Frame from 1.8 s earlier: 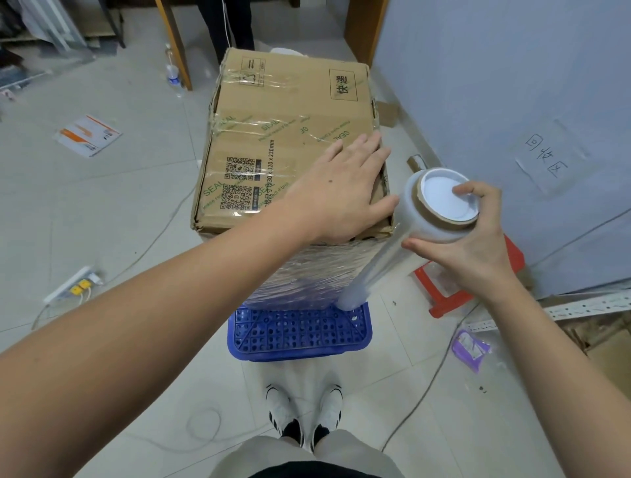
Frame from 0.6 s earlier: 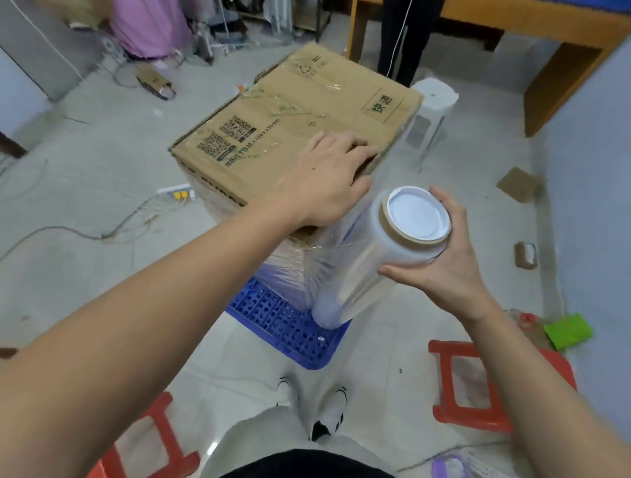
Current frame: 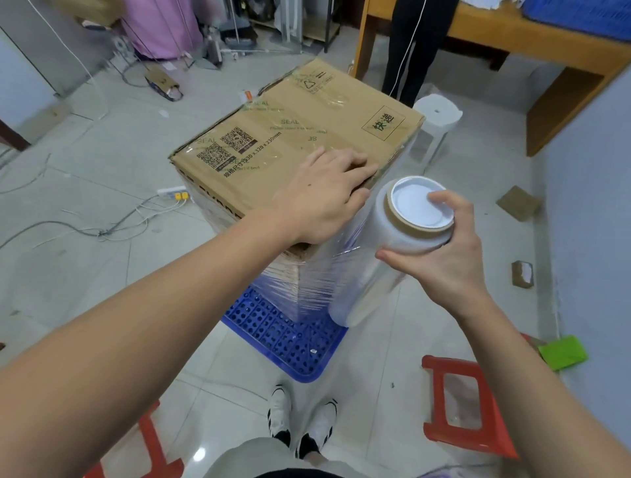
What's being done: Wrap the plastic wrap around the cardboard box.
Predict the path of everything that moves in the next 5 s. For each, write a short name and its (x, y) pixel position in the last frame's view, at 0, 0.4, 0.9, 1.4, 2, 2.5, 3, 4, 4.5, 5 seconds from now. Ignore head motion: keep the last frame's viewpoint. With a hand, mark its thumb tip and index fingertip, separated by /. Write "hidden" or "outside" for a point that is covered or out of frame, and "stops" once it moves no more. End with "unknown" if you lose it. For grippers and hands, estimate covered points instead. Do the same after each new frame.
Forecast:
roll of clear plastic wrap: (392, 246) (388, 240) (386, 234) (402, 236) (423, 216) (419, 212) (412, 212) (416, 206) (435, 181) (439, 178)
left hand: (365, 184)/(375, 157) (362, 183)/(374, 160) (361, 174)/(370, 162) (377, 163)/(338, 130) (375, 162)/(339, 128) (370, 161)/(336, 128) (371, 162)/(336, 130) (378, 136)/(351, 112) stops
right hand: (380, 255)/(427, 198) (390, 262)/(427, 199) (398, 254)/(403, 168) (406, 253)/(407, 177) (413, 229)/(437, 167) (411, 230)/(431, 169) (403, 226)/(428, 167) (425, 225)/(412, 153) (436, 207)/(441, 135) (438, 202)/(451, 134)

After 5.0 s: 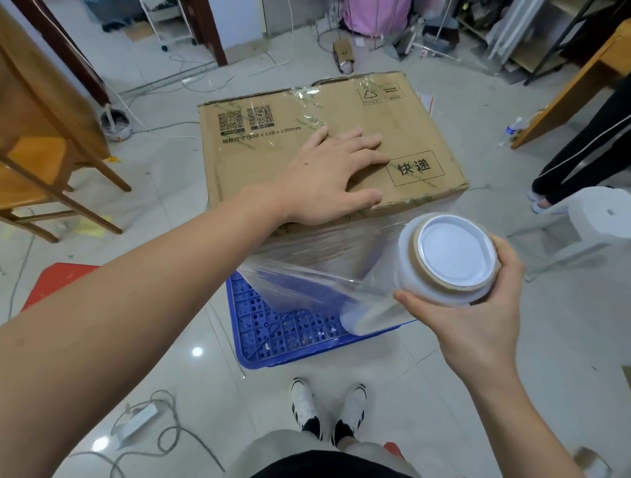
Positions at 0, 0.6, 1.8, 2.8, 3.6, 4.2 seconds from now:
roll of clear plastic wrap: (422, 276) (417, 272) (442, 281) (446, 274) (446, 266) (462, 261)
left hand: (380, 191)/(386, 153) (396, 223)/(390, 181) (392, 243)/(387, 181) (390, 221)/(394, 190) (425, 168)/(415, 134) (419, 170)/(415, 134)
right hand: (400, 300)/(475, 237) (400, 285)/(478, 224) (436, 298)/(510, 233) (433, 291)/(491, 236) (458, 283)/(485, 233) (465, 286)/(512, 231)

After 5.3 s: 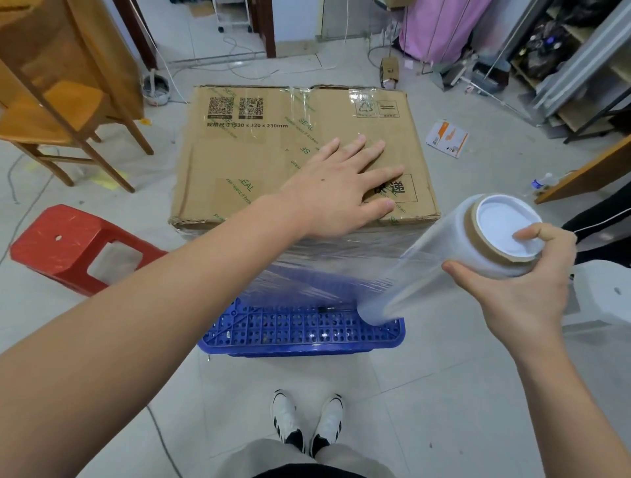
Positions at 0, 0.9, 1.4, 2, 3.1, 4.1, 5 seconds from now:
roll of clear plastic wrap: (458, 256) (475, 265) (495, 237) (456, 196) (462, 199) (471, 168) (443, 176)
left hand: (392, 197)/(403, 160) (442, 176)/(415, 131) (436, 178)/(419, 129) (434, 161)/(420, 126) (444, 161)/(401, 116) (414, 136)/(396, 119) (418, 138)/(399, 118)
right hand: (445, 266)/(512, 233) (484, 297)/(505, 225) (492, 261)/(537, 203) (455, 200)/(485, 145) (487, 206)/(462, 139) (474, 175)/(487, 121) (469, 171)/(445, 119)

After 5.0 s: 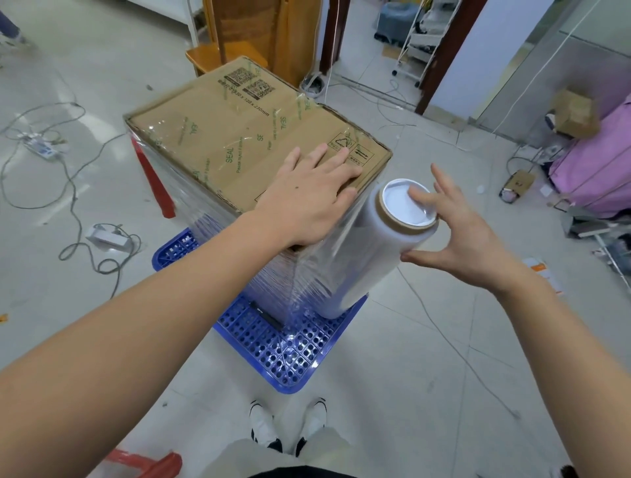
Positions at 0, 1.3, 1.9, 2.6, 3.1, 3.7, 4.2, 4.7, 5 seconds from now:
roll of clear plastic wrap: (377, 244) (397, 241) (419, 213) (408, 210) (404, 214) (419, 217) (412, 199) (422, 204) (424, 201)
left hand: (353, 183)/(360, 163) (359, 161)/(340, 131) (369, 163)/(347, 134) (354, 204)/(359, 140) (367, 190)/(361, 139) (343, 207)/(356, 150) (344, 210)/(357, 154) (385, 163)/(363, 133) (381, 138)/(349, 124)
right hand: (405, 259)/(409, 193) (405, 268)/(397, 205) (419, 236)/(429, 176) (410, 224)/(420, 164) (420, 226)/(426, 170) (427, 224)/(448, 172) (413, 206)/(439, 158) (441, 215)/(427, 154) (436, 217)/(398, 151)

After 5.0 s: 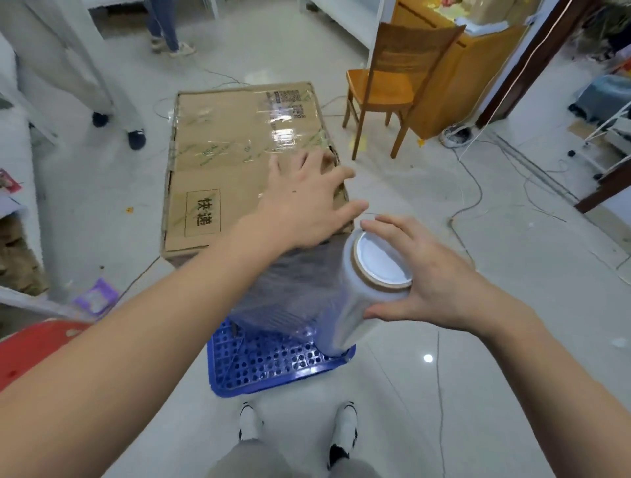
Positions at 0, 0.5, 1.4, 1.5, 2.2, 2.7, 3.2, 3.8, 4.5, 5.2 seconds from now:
roll of clear plastic wrap: (363, 291) (371, 292) (383, 262) (382, 263) (390, 258) (406, 246) (401, 214) (379, 202) (391, 192) (392, 183)
left hand: (363, 200)/(350, 173) (354, 205)/(350, 181) (354, 205)/(348, 185) (355, 204)/(349, 184) (353, 182)/(321, 133) (346, 184)/(320, 137) (346, 184)/(319, 139) (346, 165)/(317, 138) (344, 158)/(320, 137) (338, 144)/(308, 124)
right hand: (369, 317)/(362, 221) (376, 312)/(357, 232) (380, 269)/(388, 199) (384, 277)/(384, 198) (411, 285)/(370, 211) (414, 266)/(394, 199) (408, 231)/(396, 172) (384, 211)/(363, 139) (405, 196)/(363, 141) (401, 187)/(360, 142)

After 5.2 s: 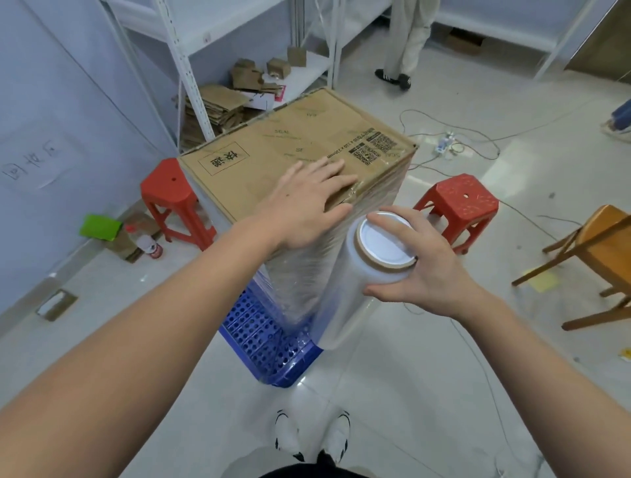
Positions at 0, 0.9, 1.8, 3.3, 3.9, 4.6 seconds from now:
roll of clear plastic wrap: (361, 276) (382, 257) (392, 244) (411, 248) (419, 239) (415, 232)
left hand: (353, 201)/(356, 169) (354, 203)/(357, 170) (364, 181)/(365, 161) stops
right hand: (366, 289)/(370, 216) (372, 264)/(397, 195) (394, 264)/(375, 197) (412, 267)/(418, 216) (414, 252)/(426, 204) (409, 245)/(422, 196)

